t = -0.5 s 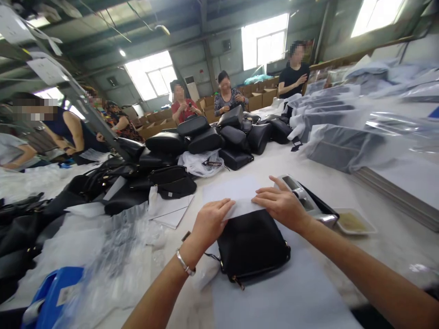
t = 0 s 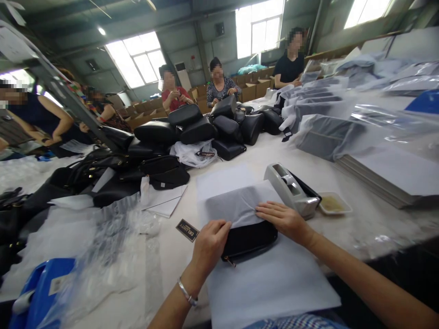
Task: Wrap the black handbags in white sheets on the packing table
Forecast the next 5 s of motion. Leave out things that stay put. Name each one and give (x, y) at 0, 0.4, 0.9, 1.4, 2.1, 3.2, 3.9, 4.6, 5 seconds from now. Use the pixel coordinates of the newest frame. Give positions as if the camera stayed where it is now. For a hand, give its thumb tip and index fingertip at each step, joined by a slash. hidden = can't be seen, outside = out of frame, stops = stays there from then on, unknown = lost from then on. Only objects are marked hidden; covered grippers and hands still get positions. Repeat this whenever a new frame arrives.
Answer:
black handbag with hang tag: (244, 224) (244, 217) (240, 217) (241, 215) (240, 221) (240, 220) stops
white wrapping sheet: (240, 203) (243, 209) (243, 217) (241, 214) (242, 216) stops
left hand: (227, 229)/(232, 223) (243, 249)/(242, 226) (241, 250)/(242, 228) (252, 259)/(244, 230) (229, 236)/(237, 232) (233, 227)/(239, 218) (242, 238)/(249, 223) stops
right hand: (270, 216)/(255, 215) (281, 251)/(269, 243) (284, 286)/(283, 288) (265, 242)/(265, 245) (264, 222)/(254, 222) (251, 212)/(254, 210) (309, 193)/(307, 197) (326, 207)/(319, 209) (327, 217)/(323, 215)

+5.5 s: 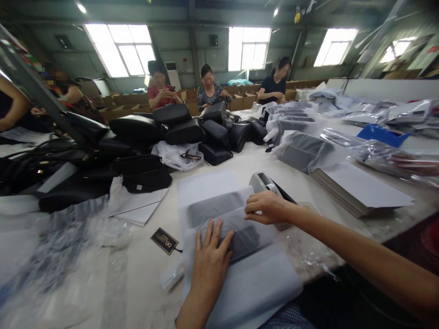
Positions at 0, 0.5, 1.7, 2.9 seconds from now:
left hand: (225, 248)/(233, 232) (224, 248)/(233, 231) (224, 247)/(233, 232) (199, 233)/(200, 212)
right hand: (246, 217)/(251, 217) (239, 196)/(244, 191) (299, 222)/(295, 223) (210, 227)/(214, 218)

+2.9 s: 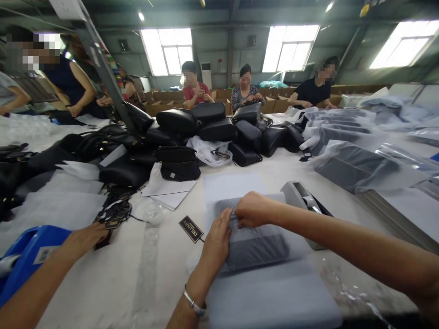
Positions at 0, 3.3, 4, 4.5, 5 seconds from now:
black handbag with hang tag: (252, 234) hidden (386, 185) stops
white wrapping sheet: (252, 234) hidden (395, 183) stops
black handbag with hang tag: (178, 164) (182, 168) (238, 216) (239, 218) (241, 222)
left hand: (227, 230)/(231, 210) (177, 160)/(173, 158) (219, 223)/(188, 192) (218, 234)/(193, 214) (189, 263)/(181, 221)
right hand: (239, 227)/(243, 219) (266, 194)/(259, 181) (258, 209)/(254, 198) (260, 215)/(257, 192) (261, 214)/(257, 204)

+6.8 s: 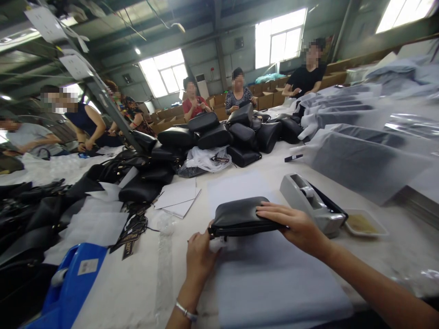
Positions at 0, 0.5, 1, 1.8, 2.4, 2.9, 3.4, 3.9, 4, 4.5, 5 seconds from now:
black handbag with hang tag: (246, 218) (246, 227) (247, 222) (250, 221) (252, 223) (252, 223) (249, 221) (252, 226) (251, 224) (251, 218) (251, 221)
white wrapping sheet: (268, 256) (268, 256) (268, 256) (268, 256) (237, 189) (236, 187) (236, 180) (246, 206) (245, 208) (249, 207) (252, 215)
left hand: (215, 245)/(214, 227) (206, 251)/(218, 228) (230, 248)/(230, 223) (246, 248)/(250, 225) (250, 251)/(249, 225) (256, 252)/(248, 227) (233, 219)/(234, 203) (239, 216)/(242, 220) (243, 223)/(246, 225) (248, 246)/(249, 227) (250, 247)/(249, 227)
right hand: (282, 221)/(258, 214) (281, 246)/(265, 240) (282, 242)/(266, 236) unknown

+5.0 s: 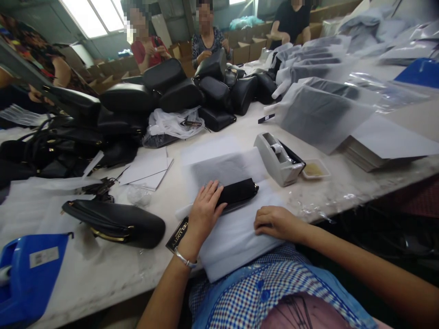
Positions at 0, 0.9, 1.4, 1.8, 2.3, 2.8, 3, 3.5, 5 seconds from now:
left hand: (225, 203)/(224, 186) (211, 193)/(219, 183) (209, 184)/(214, 181) (208, 173)/(209, 169) (227, 188)/(230, 178) stops
right hand: (256, 232)/(257, 232) (238, 182)/(235, 173) (244, 173)/(237, 173) (235, 168)/(236, 169) (238, 158)/(236, 155) (295, 156)/(294, 159) (290, 156)/(288, 159) (304, 164)/(302, 162) (241, 162)/(234, 164)

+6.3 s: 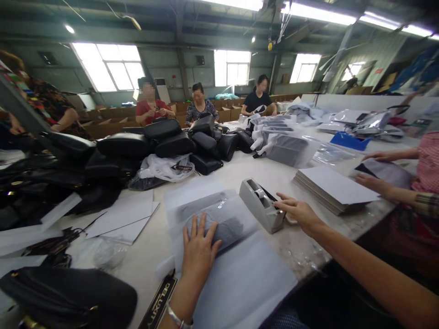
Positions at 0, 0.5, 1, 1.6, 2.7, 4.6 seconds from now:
left hand: (217, 238)/(217, 223) (216, 237)/(217, 223) (208, 231)/(209, 214) (187, 225)/(187, 207) (210, 217)/(202, 204) outside
right hand: (276, 204)/(274, 206) (288, 221)/(284, 223) (294, 225)/(290, 221) (199, 220)/(201, 219) (232, 236)/(215, 225) (192, 238)/(180, 214)

